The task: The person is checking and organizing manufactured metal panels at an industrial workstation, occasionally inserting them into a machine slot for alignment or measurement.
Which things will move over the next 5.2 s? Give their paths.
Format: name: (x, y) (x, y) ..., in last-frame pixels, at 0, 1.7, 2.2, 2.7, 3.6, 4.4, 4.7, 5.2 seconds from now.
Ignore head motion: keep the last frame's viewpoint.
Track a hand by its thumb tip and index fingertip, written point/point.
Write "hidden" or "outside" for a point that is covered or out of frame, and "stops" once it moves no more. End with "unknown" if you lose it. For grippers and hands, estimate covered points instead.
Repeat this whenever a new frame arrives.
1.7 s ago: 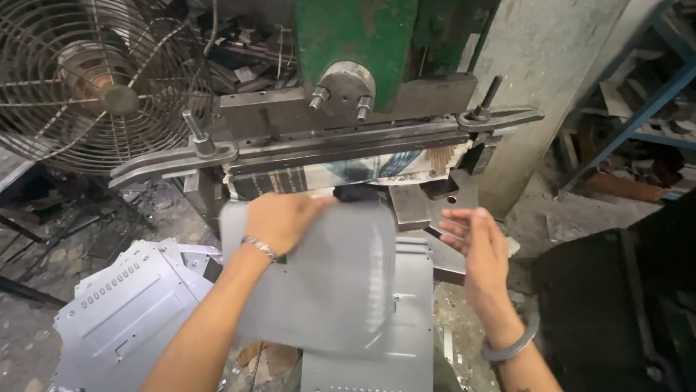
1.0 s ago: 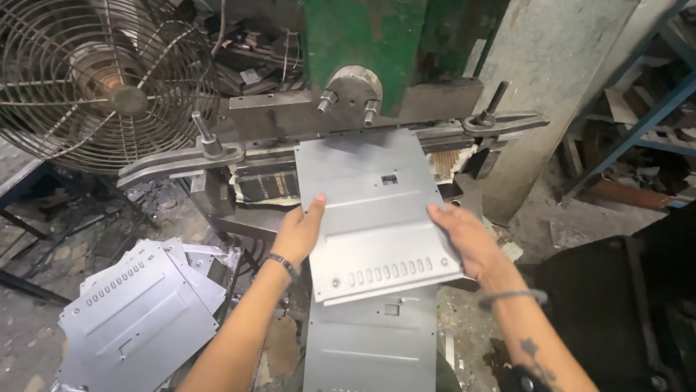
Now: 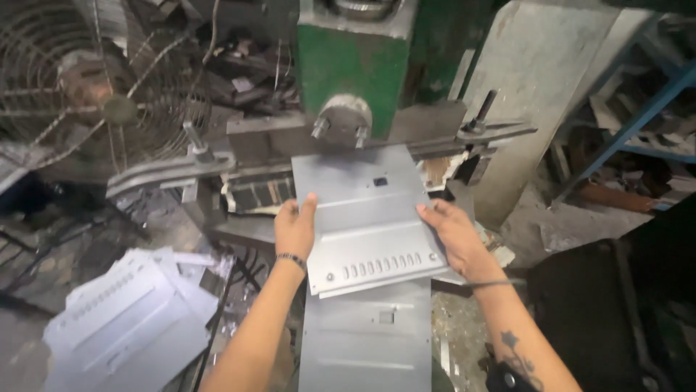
grey louvered metal panel: (368, 220) (376, 336) stops
grey louvered metal panel: (125, 332) (125, 332) (125, 332) (125, 332) hidden hidden (360, 224) (374, 218)
right hand: (421, 206)/(416, 209) (401, 378)/(419, 337) (396, 377)/(416, 332) (386, 381)/(406, 336) (426, 338)/(429, 325) (387, 258)/(361, 269) (415, 211)/(413, 218) (423, 204)/(423, 211)

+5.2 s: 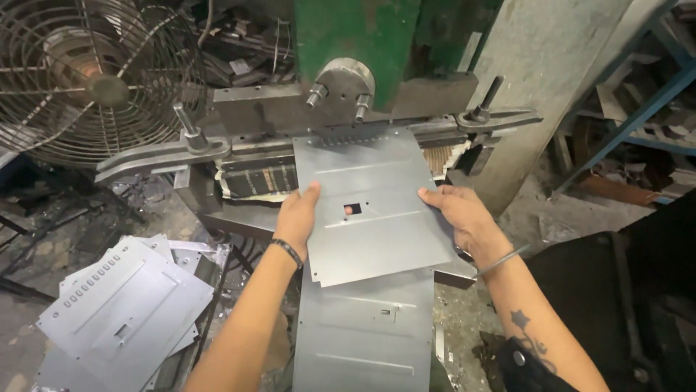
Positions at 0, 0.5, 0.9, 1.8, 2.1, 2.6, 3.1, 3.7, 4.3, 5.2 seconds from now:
grey louvered metal panel: (372, 205) (369, 202) (372, 202) (286, 269) (306, 297) (372, 211) (372, 202) (373, 202) (370, 210) (368, 319)
left hand: (317, 183)/(331, 189) (317, 178)/(332, 184) (317, 180)/(329, 185) (355, 211)/(325, 235) (392, 255)/(361, 264) (321, 190)/(312, 198) (317, 175)/(319, 185) (319, 174)/(320, 183) (323, 182)/(312, 185) (316, 297)/(280, 272)
right hand: (423, 192)/(423, 200) (422, 190)/(422, 196) (421, 191)/(422, 198) (451, 245)/(432, 235) (357, 295)/(351, 290) (425, 203)/(410, 210) (422, 194)/(410, 204) (423, 193)/(412, 201) (425, 200)/(420, 196) (411, 327)/(451, 296)

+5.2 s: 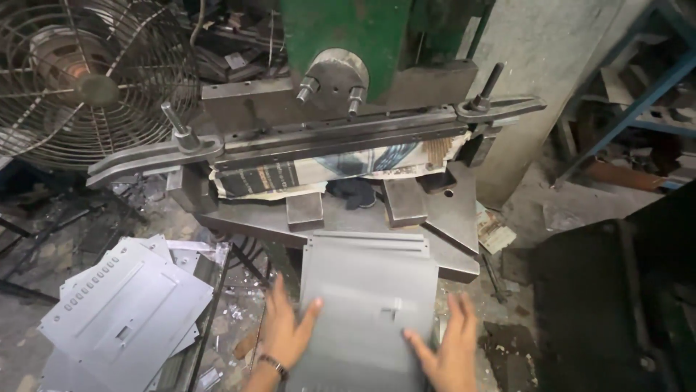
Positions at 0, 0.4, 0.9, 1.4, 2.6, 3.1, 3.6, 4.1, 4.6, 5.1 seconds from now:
grey louvered metal panel: (368, 321) (365, 315) (365, 321) (367, 314) (363, 321) (355, 337) stops
grey louvered metal panel: (126, 309) (126, 309) (126, 309) (126, 309) (126, 309) (148, 292) (164, 280) (339, 244) (369, 204) (373, 203)
stack of grey metal panels: (370, 321) (366, 316) (366, 323) (368, 315) (365, 322) (358, 334) stops
left hand: (316, 298)/(279, 274) (314, 291)/(308, 287) (316, 303)/(308, 295) (321, 278)/(318, 294) (222, 241)/(222, 243) unknown
right hand: (412, 326)/(452, 294) (414, 301)/(430, 284) (415, 314)/(428, 299) (421, 289)/(417, 299) (422, 296)/(431, 305) (465, 277)/(469, 276) (373, 263)/(351, 269) (403, 222)/(396, 229) (422, 178)/(419, 185) (424, 175)/(428, 179)

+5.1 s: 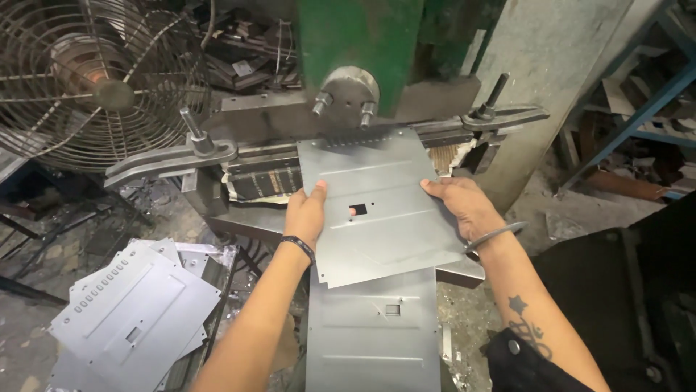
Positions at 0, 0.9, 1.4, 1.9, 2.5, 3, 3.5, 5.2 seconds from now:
grey louvered metal panel: (378, 207) (313, 290) (363, 251) (376, 207) (375, 211) (367, 310) (369, 318) (359, 345)
grey louvered metal panel: (135, 311) (135, 311) (135, 311) (135, 311) (135, 311) (135, 311) (135, 311) (201, 306)
left hand: (323, 180)/(337, 186) (367, 200)/(337, 230) (317, 203)/(270, 170) (318, 178)/(328, 189) (315, 183)/(320, 189) (318, 298)/(283, 276) (316, 309)/(307, 303) outside/(174, 382)
right hand: (427, 181)/(431, 184) (442, 233)/(403, 240) (414, 244)/(399, 240) (431, 199)/(420, 204) (431, 198)/(418, 199) (424, 323)/(446, 289) (416, 329)/(433, 309) (409, 290)/(397, 279)

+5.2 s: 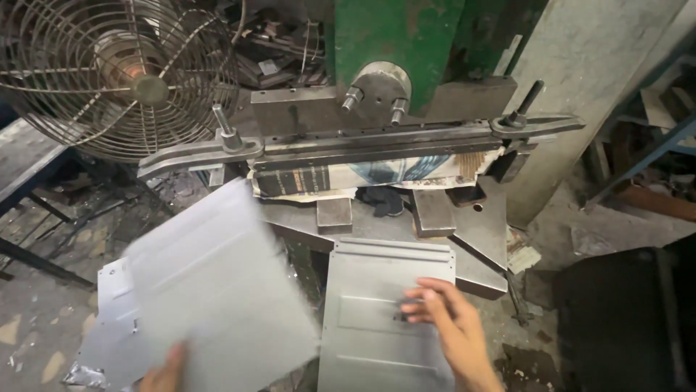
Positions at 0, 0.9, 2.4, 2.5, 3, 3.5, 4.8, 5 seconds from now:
grey louvered metal panel: (223, 299) (400, 211) (392, 240) (382, 275) (387, 289) (399, 206) (397, 208) (403, 235)
left hand: (192, 383)/(193, 372) (347, 196)/(358, 196) (314, 186)/(318, 218) (332, 183)/(327, 214) (393, 220)/(382, 190) (341, 186)/(347, 194) (339, 194)/(336, 205) (335, 214)/(334, 228)
right hand: (431, 295)/(419, 283) (452, 198)/(449, 206) (483, 241)/(463, 256) (510, 228)/(471, 240) (405, 269)/(393, 271) (451, 193)/(438, 201) (450, 208)/(443, 213) (453, 249)/(447, 249)

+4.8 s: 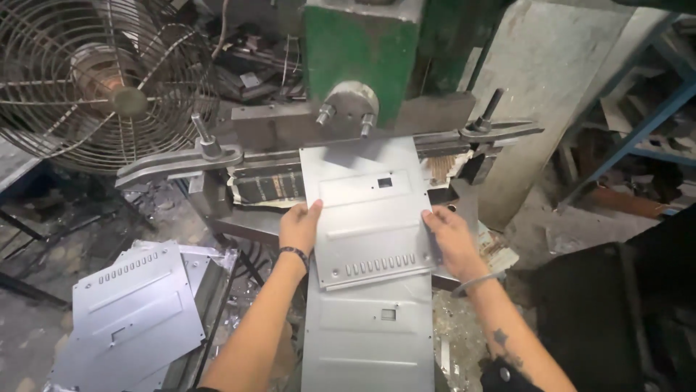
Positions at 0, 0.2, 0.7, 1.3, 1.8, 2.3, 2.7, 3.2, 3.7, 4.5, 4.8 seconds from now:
grey louvered metal panel: (367, 212) (369, 236) (366, 326) (352, 332) stops
grey louvered metal panel: (137, 311) (137, 311) (137, 311) (137, 311) (199, 290) (274, 264) (348, 239) (369, 214) (372, 214) (354, 250) (295, 282)
left hand: (318, 202)/(316, 213) (314, 221)/(314, 235) (320, 318)/(313, 317) (200, 257)/(195, 258) unknown
right hand: (426, 213)/(420, 218) (429, 253)/(423, 253) (408, 351)/(438, 327) (440, 339)/(452, 323) (470, 315)/(467, 303) (456, 298)/(430, 292) (414, 218)/(403, 229) (415, 191)/(416, 194) (417, 192)/(418, 199) (444, 243)/(422, 252) (359, 299)/(356, 290)

